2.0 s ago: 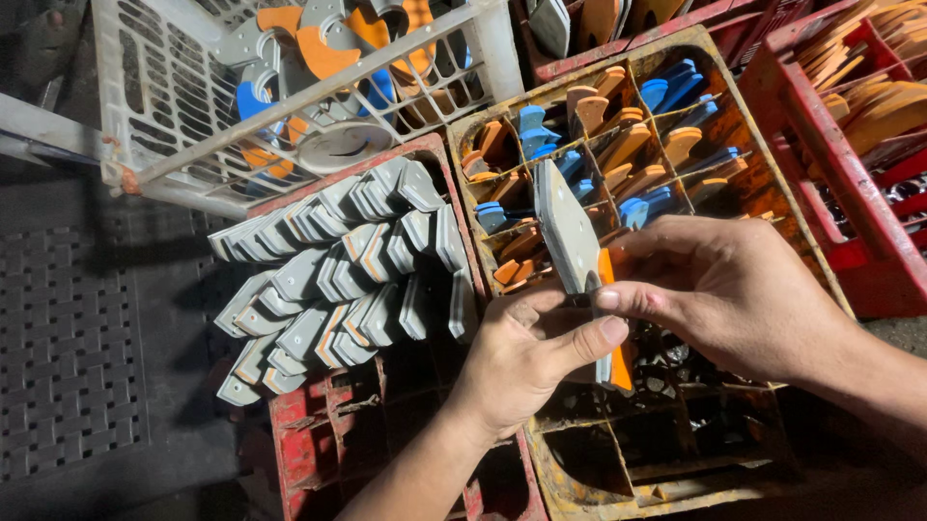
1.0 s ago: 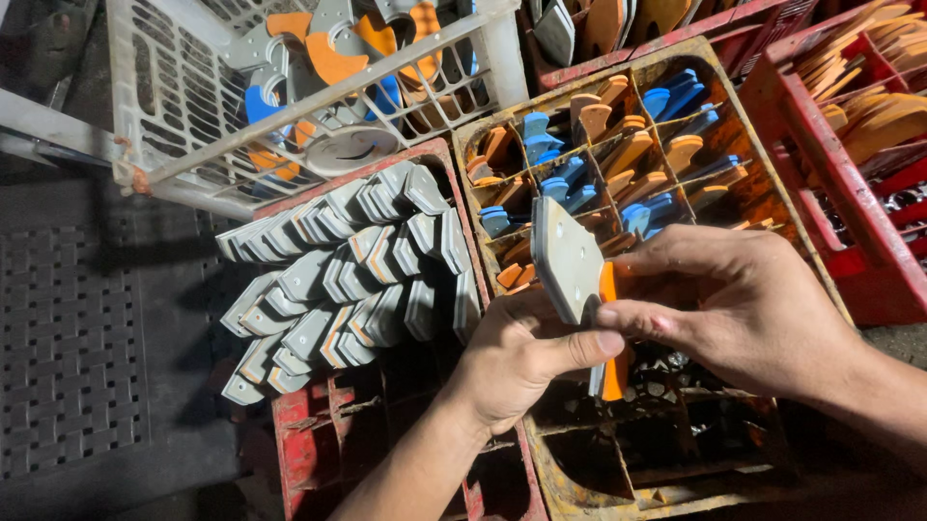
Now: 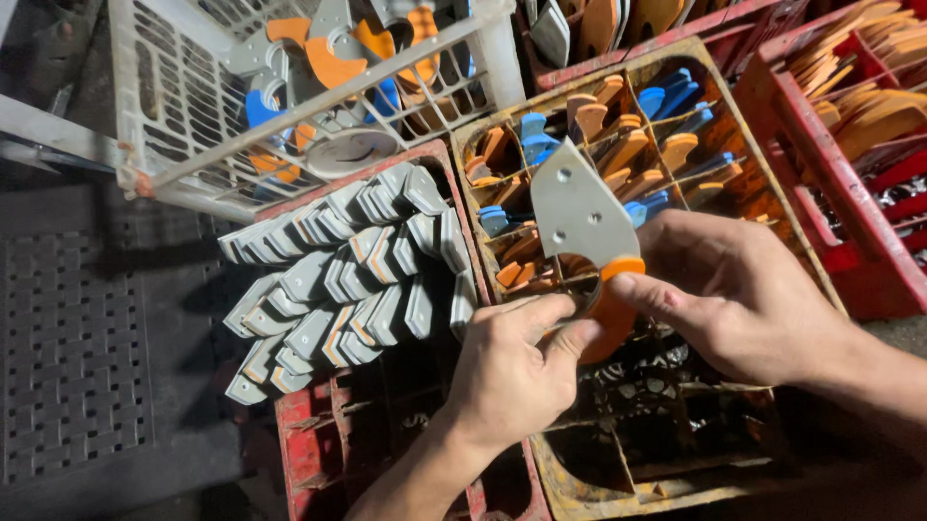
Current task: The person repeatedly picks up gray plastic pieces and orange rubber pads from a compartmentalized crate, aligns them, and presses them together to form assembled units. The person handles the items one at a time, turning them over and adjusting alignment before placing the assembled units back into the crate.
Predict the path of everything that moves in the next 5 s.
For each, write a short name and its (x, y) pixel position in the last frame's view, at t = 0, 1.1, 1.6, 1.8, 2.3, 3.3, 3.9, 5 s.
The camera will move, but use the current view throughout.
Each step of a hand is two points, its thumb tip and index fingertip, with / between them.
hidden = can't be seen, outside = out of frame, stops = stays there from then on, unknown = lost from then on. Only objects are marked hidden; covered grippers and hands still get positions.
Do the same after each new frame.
gray plate stack with orange pad: (594, 243) (624, 242) (613, 236) (584, 222) (624, 224) (682, 269) (641, 293) (732, 159)
left hand: (590, 324)/(576, 320) (638, 400)/(617, 332) (630, 376)/(605, 298) (613, 326)/(581, 298) (629, 349)/(602, 344) (639, 351)/(610, 324) (623, 364)/(635, 348) (580, 309)/(554, 263)
right hand: (629, 290)/(643, 286) (639, 287)/(669, 276) (628, 289)/(646, 274) (622, 301)/(630, 285) (657, 272)/(634, 248) (650, 309)/(626, 270) (611, 334)/(599, 299) (703, 219)/(663, 198)

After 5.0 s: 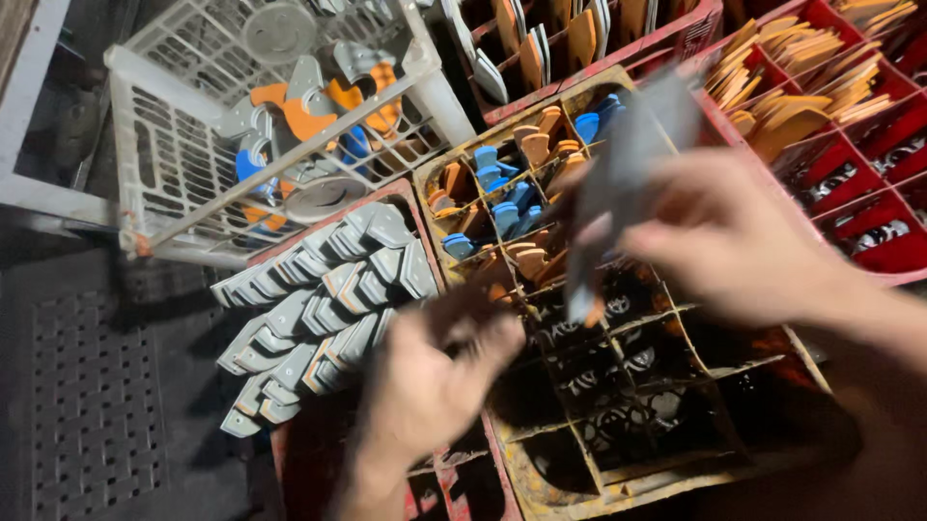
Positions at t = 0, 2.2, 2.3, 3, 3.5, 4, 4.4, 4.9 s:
gray plate stack with orange pad: (623, 188) hidden (840, 243) (631, 259) (676, 219) (678, 229) (675, 232) (578, 241)
curved orange rubber pad: hidden (499, 178) (499, 195) (580, 296) (542, 277) (537, 292) (537, 293) (509, 283)
left hand: (512, 328)/(498, 287) (468, 191)/(450, 185) (469, 206)/(448, 199) (566, 303)/(567, 287) (522, 305)/(522, 289) (522, 299)/(521, 268) (533, 299)/(532, 271) (519, 291)/(509, 270)

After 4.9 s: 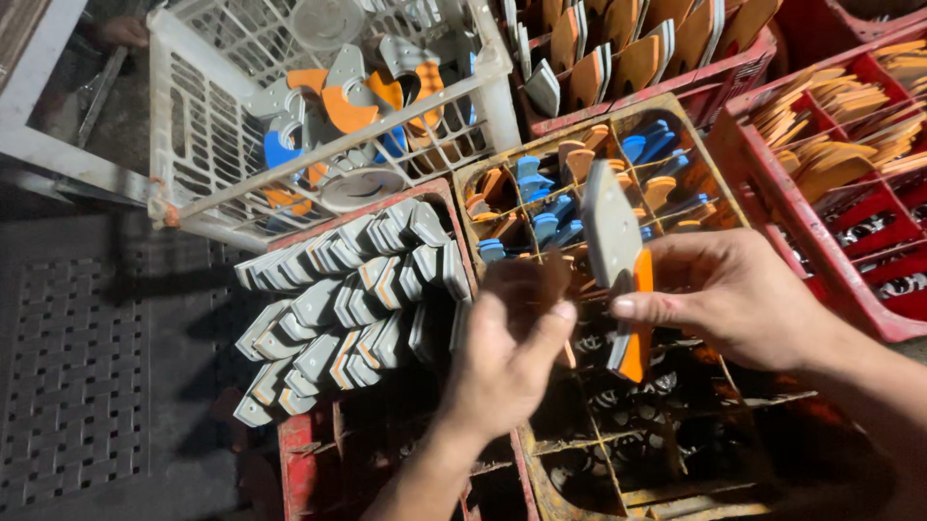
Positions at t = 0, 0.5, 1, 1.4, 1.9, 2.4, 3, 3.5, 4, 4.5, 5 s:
gray plate stack with orange pad: (620, 260) (792, 184) (778, 190) (785, 178) (753, 195) (752, 198) (766, 195) (775, 228) (718, 269) (697, 267) (680, 253)
curved orange rubber pad: (556, 297) (568, 251) hidden hidden hidden hidden hidden hidden hidden hidden hidden
curved orange rubber pad: hidden hidden hidden hidden hidden hidden (577, 262) (570, 306) (639, 331) (634, 323) (631, 301)
left hand: (567, 305)/(557, 284) (577, 252)/(560, 245) (584, 258)/(567, 246) (581, 261)/(568, 249) (597, 271)/(586, 271) (579, 271)/(567, 263) (572, 261)/(558, 255) (570, 310)/(588, 248) (634, 333)/(623, 274) (637, 329)/(608, 294) (647, 345)/(635, 292)
right hand: (632, 309)/(616, 283) (759, 200)/(709, 203) (734, 207)/(697, 251) (749, 244)/(720, 202) (718, 249)/(729, 277) (717, 247)/(732, 276) (735, 240)/(728, 269) (727, 229)/(672, 214) (671, 313)/(646, 266) (658, 309)/(649, 269) (659, 294)/(641, 266)

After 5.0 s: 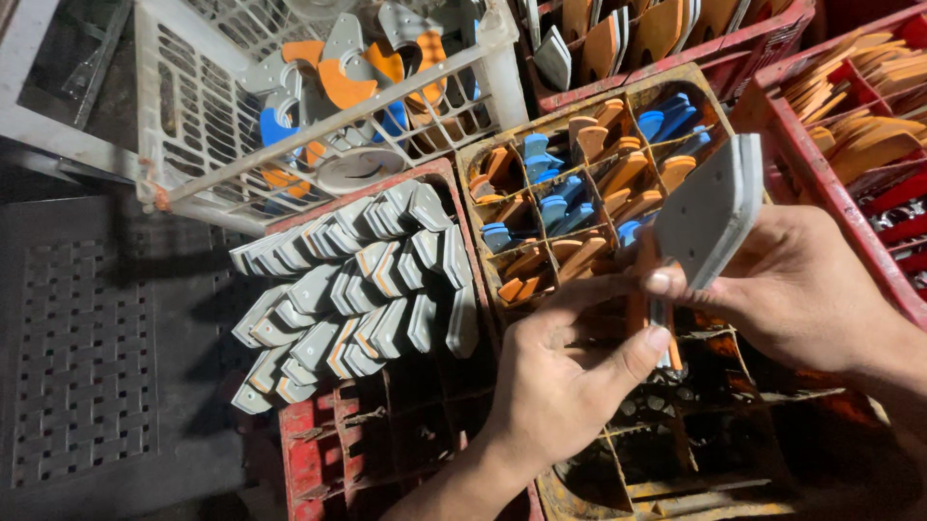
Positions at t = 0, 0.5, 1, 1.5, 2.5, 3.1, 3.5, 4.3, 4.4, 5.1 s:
gray plate stack with orange pad: (695, 239) (684, 238) (679, 239) (624, 215) (723, 259) (715, 259) (717, 261) (755, 242) (758, 241) (695, 310)
curved orange rubber pad: (640, 289) (641, 293) (635, 290) (631, 291) (622, 292) (628, 297) (632, 295) (664, 314) (664, 313) (678, 361)
left hand: (657, 338)/(645, 281) (650, 335)/(643, 285) (643, 324)/(648, 284) (615, 322)/(606, 263) (650, 329)/(646, 300) (649, 331)/(653, 319) (652, 331)/(642, 264) (650, 342)/(670, 300) (649, 340)/(665, 312) (626, 314)/(705, 350)
right hand: (671, 283)/(652, 252) (652, 286)/(642, 249) (649, 286)/(643, 254) (650, 264)/(640, 221) (658, 291)/(637, 245) (653, 292)/(642, 247) (653, 296)/(642, 249) (662, 276)/(639, 252) (662, 275)/(644, 248) (766, 190)/(699, 309)

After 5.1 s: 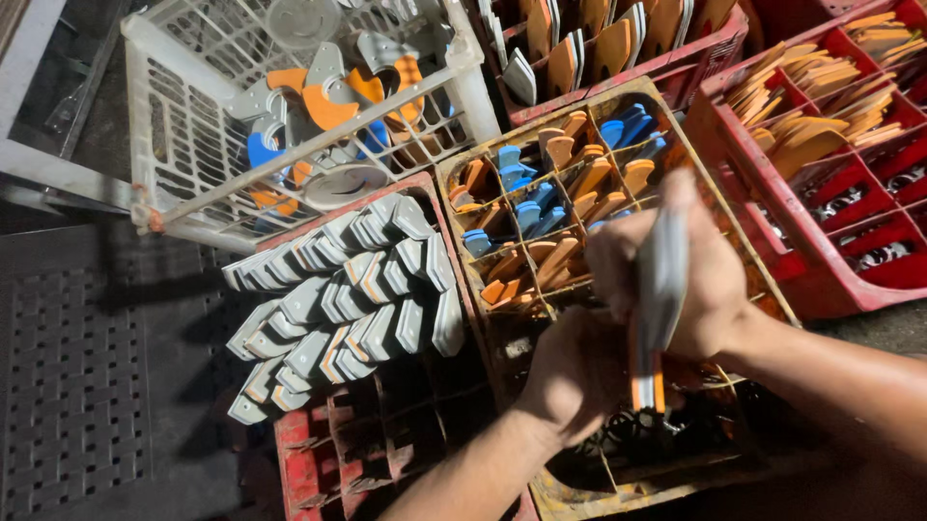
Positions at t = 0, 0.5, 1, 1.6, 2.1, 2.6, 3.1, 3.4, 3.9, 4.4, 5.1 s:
gray plate stack with orange pad: (656, 304) (578, 343) (564, 386) (568, 414) (273, 104) (262, 147) stops
curved orange rubber pad: (634, 347) (590, 406) (597, 430) hidden hidden hidden hidden hidden hidden hidden hidden
gray plate stack: (448, 321) (448, 321) (448, 321) (448, 321) (448, 321) (448, 321) (448, 321) (448, 321) (446, 328) (458, 345) (470, 351)
curved orange rubber pad: hidden hidden hidden hidden hidden hidden hidden hidden hidden (690, 215) (662, 213)
left hand: (591, 309)/(662, 338) (602, 314)/(638, 331) (616, 335)/(635, 355) (557, 374)/(590, 372) (287, 110)/(277, 99) (181, 130)/(139, 129) (443, 369)/(426, 311) (440, 365)/(425, 306) (455, 364)/(433, 311) (452, 379)/(447, 345) (499, 397)/(490, 401)
right hand: (688, 189)/(648, 298) (578, 292)/(579, 305) (597, 345)/(601, 343) (579, 413)/(605, 364) (671, 132)/(665, 162) (621, 273)/(637, 260) (600, 260)/(592, 236) (575, 261)/(568, 239) (560, 268)/(573, 251) (727, 119)/(682, 158) (665, 222)/(653, 167)

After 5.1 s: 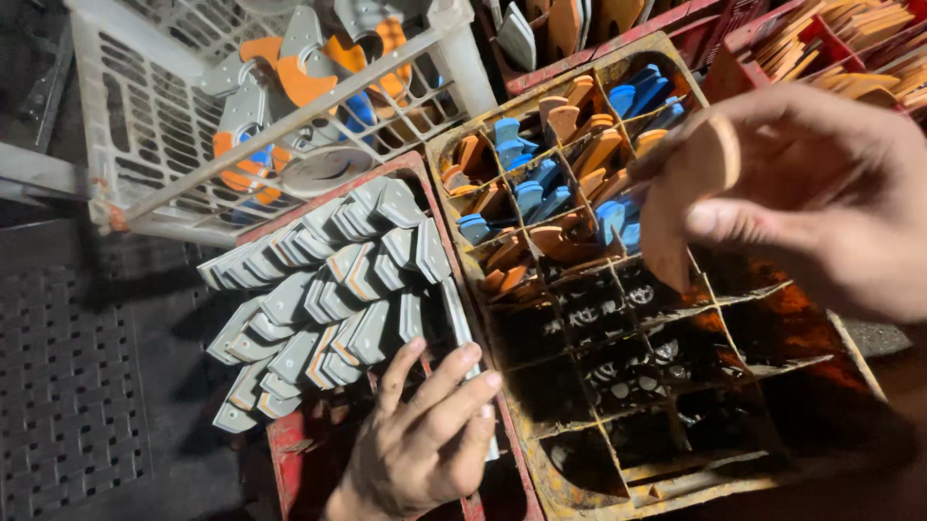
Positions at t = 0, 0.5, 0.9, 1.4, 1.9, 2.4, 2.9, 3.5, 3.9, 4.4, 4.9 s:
gray plate stack: (466, 355) (473, 408) (461, 326) (469, 358) (477, 338) (481, 335) (482, 336) (484, 338) (484, 346) (474, 374) (524, 398)
curved orange rubber pad: (685, 200) (681, 200) (701, 194) (634, 193) (587, 215) (565, 226) (537, 236) (540, 246) (536, 245) hidden hidden
left hand: (499, 407)/(490, 415) (502, 470)/(463, 439) (481, 366)/(417, 302) (464, 349)/(447, 289) (476, 328)/(473, 289) (481, 332)/(476, 289) (485, 332)/(486, 295) (491, 338)/(484, 297) (489, 341)/(477, 291) (455, 383)/(481, 328) (538, 426)/(502, 345)
right hand: (689, 210)/(674, 143) (685, 221)/(673, 153) (697, 214)/(681, 144) (651, 203)/(631, 160) (619, 213)/(601, 188) (596, 238)/(565, 205) (545, 254)/(542, 239) (572, 258)/(557, 241) (556, 257)/(541, 238) (571, 257)/(568, 238) (533, 336)/(526, 299)

